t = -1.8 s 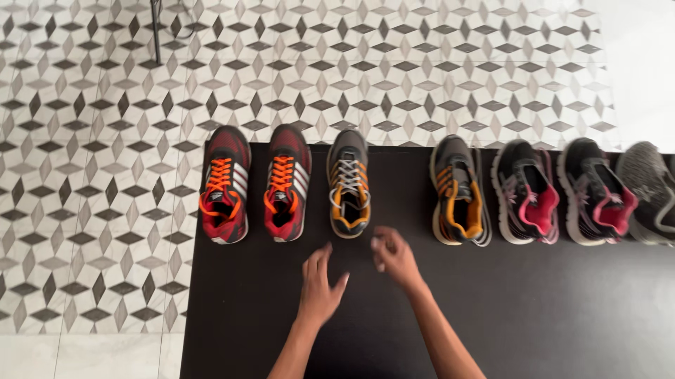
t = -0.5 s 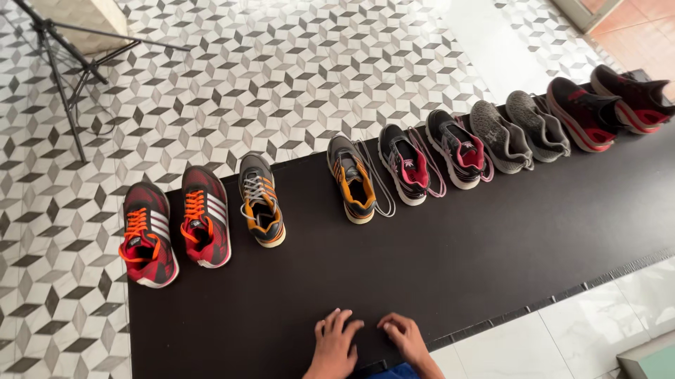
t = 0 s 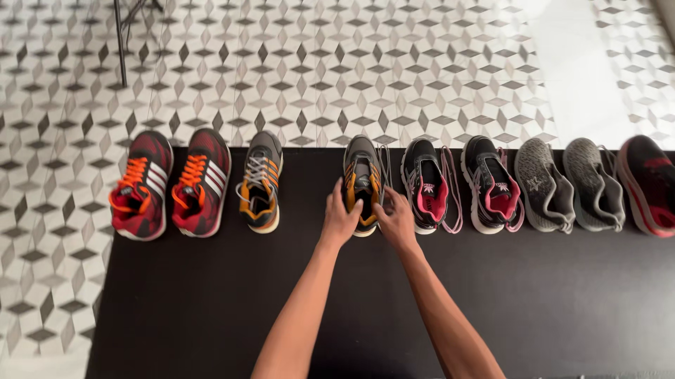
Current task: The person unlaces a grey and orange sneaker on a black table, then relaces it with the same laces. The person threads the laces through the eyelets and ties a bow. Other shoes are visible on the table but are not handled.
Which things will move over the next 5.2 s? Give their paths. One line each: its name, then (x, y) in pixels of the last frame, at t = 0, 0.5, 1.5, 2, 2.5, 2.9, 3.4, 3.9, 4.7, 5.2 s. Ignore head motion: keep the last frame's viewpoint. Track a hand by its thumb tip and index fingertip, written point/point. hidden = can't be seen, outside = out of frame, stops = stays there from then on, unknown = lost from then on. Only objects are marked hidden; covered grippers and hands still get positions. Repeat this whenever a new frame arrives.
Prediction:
grey and orange sneaker: (363, 185) (360, 199) (358, 298) (357, 298) (361, 295) (361, 298) (358, 308) (364, 308) stops
light grey shoelace: (386, 168) (387, 181) (395, 275) (394, 267) (403, 268) (402, 268) (403, 270) (391, 266) (401, 283) (491, 252)
left hand: (360, 203)/(338, 177) (353, 221)/(343, 189) (346, 307)/(338, 275) (342, 307)/(334, 276) (351, 308)/(338, 274) (356, 305)/(332, 267) (350, 324)/(338, 284) (358, 265)/(357, 244) (370, 235)/(368, 233) (312, 244)/(309, 236)
right hand: (377, 205)/(385, 187) (373, 219)/(375, 191) (392, 319)/(396, 298) (379, 325)/(377, 313) (400, 318)/(402, 314) (411, 312)/(412, 303) (367, 330)/(376, 295) (398, 269)/(398, 267) (423, 251)/(427, 250) (673, 321)/outside

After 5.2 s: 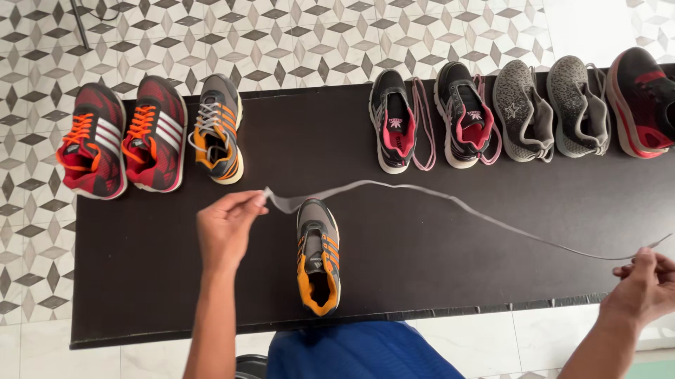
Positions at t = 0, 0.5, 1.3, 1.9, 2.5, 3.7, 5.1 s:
grey and orange sneaker: (319, 257) (319, 257) (310, 252) (312, 247) (313, 249) (304, 265) (325, 256)
light grey shoelace: (448, 197) (415, 212) (409, 209) (401, 203) (400, 202) (382, 218) (406, 207)
left hand: (262, 197)/(261, 190) (368, 279)/(357, 277) (311, 251)/(309, 243) (317, 236)/(315, 226) (317, 235)/(315, 232) (300, 253)/(298, 248) (313, 239)/(315, 236)
right hand: (638, 258)/(643, 258) (371, 283)/(364, 261) (347, 253)/(347, 249) (327, 232)/(327, 230) (320, 236)/(321, 226) (318, 251)/(314, 246) (326, 238)/(329, 235)

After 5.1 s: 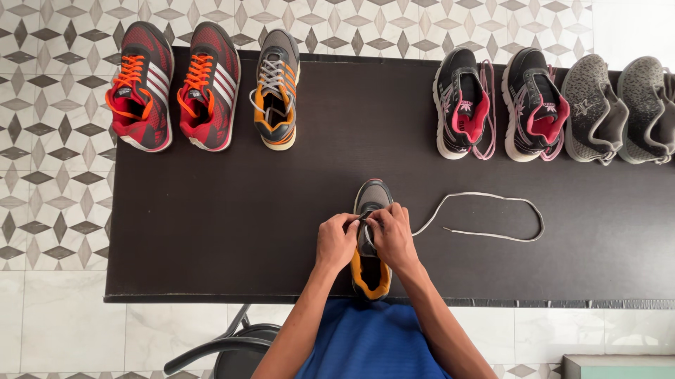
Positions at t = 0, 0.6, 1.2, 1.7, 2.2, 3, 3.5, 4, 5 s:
light grey shoelace: (464, 195) (466, 192) (446, 195) (402, 207) (403, 211) (365, 210) (396, 215) (395, 220) (400, 209)
left hand: (357, 220)/(358, 217) (360, 218)/(362, 214) (336, 195)/(339, 198) (218, 154)/(221, 152) (249, 188)/(249, 180) (182, 205)/(181, 202) (173, 201)/(178, 201) (170, 204)/(177, 203) (374, 241)/(377, 235)
right hand: (370, 220)/(372, 217) (371, 218)/(372, 216) (375, 250)/(394, 212) (382, 255)/(398, 226) (382, 247)/(383, 226) (481, 200)/(474, 196) outside outside (382, 253)/(379, 240)

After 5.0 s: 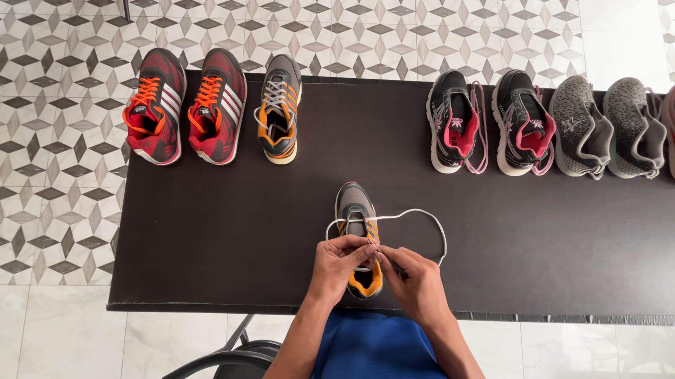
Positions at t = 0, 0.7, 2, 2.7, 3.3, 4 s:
grey and orange sneaker: (359, 234) (359, 234) (360, 231) (364, 302) stops
light grey shoelace: (395, 216) (401, 215) (414, 177) (405, 160) (401, 138) (396, 123)
left hand: (372, 247)/(374, 242) (371, 233)/(373, 228) outside outside (383, 31)/(405, 8) (353, 208)/(351, 211)
right hand: (378, 258)/(376, 245) (397, 257)/(397, 237) (347, 243)/(360, 253) (496, 70)/(506, 36) outside outside

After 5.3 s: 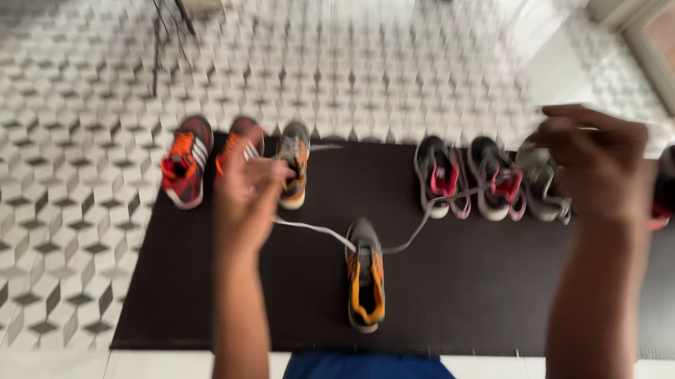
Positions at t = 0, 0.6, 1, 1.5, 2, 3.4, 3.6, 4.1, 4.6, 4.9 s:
grey and orange sneaker: (365, 275) (367, 280) (365, 286) stops
light grey shoelace: (388, 251) (346, 258) (347, 262) (350, 263) (352, 260) (343, 259) (362, 263) (321, 267) stops
left hand: (281, 171)/(265, 139) (365, 286)/(355, 268) (354, 279)/(354, 270) (354, 277)/(354, 270) (327, 247)/(327, 248) (290, 274)/(296, 260) (356, 269)/(360, 263) (371, 276)/(370, 273) stops
right hand: (559, 127)/(549, 122) (382, 275)/(382, 269) (367, 277)/(367, 273) (364, 277)/(365, 271) (371, 281)/(378, 258) (372, 282)/(380, 271) (374, 280)/(379, 276) (382, 276)/(377, 275) stops

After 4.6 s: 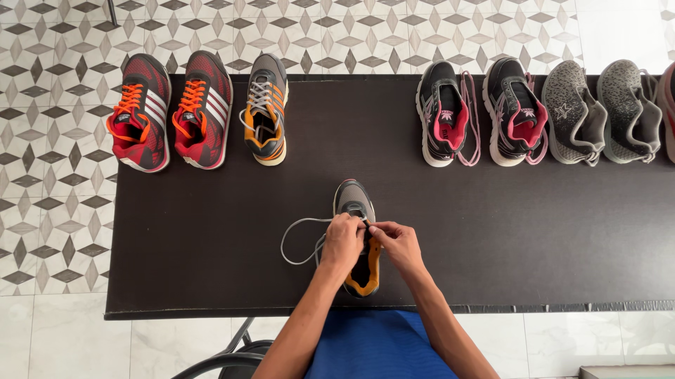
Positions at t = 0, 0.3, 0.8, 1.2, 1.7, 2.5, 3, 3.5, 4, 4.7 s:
light grey shoelace: (306, 221) (305, 220) (309, 219) (307, 219) (378, 224) (398, 235) (400, 229) (398, 229) (335, 226) (338, 230)
left hand: (363, 230)/(362, 227) (362, 228)/(361, 224) (362, 228)/(356, 229) (364, 230)/(346, 230) (350, 233)/(344, 211) (353, 240)/(348, 232) (343, 235)/(343, 229) (342, 233)/(344, 231) (264, 209)/(270, 209) (303, 258)/(312, 266)
right hand: (374, 228)/(370, 226) (375, 232)/(370, 225) (372, 233)/(371, 226) (371, 233)/(370, 228) (472, 203)/(464, 209) (513, 206)/(510, 200) (353, 236)/(353, 231) (351, 236)/(352, 228) (358, 245)/(378, 211) (364, 239)/(374, 227)

